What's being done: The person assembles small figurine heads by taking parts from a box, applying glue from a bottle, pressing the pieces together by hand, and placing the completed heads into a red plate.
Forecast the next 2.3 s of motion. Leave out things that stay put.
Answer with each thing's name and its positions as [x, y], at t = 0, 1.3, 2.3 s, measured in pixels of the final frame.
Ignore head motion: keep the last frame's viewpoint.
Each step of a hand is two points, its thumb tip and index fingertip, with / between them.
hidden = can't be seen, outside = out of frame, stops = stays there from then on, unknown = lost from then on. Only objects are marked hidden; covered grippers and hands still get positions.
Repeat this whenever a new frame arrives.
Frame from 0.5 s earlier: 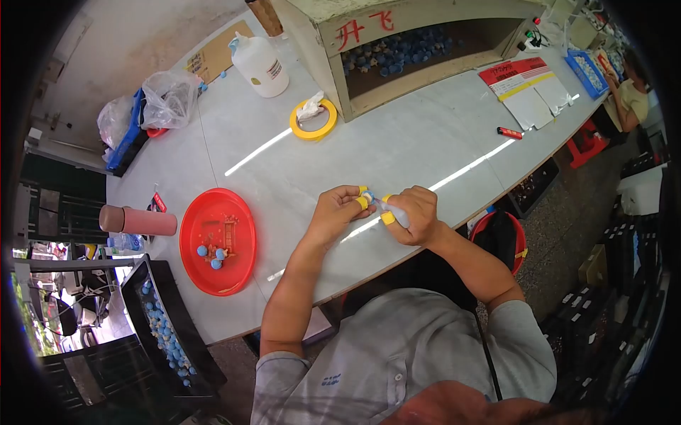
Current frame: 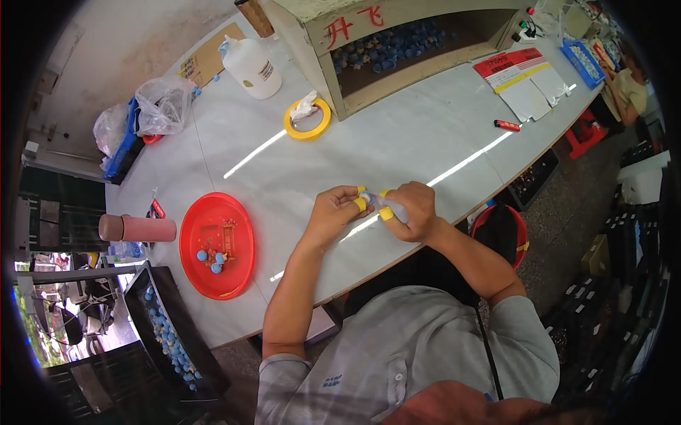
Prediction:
small translucent glue bottle: [394, 209] [417, 187] [517, 150]
right hand: [386, 208]/[390, 200] [406, 193]/[413, 174] [509, 138]/[516, 131]

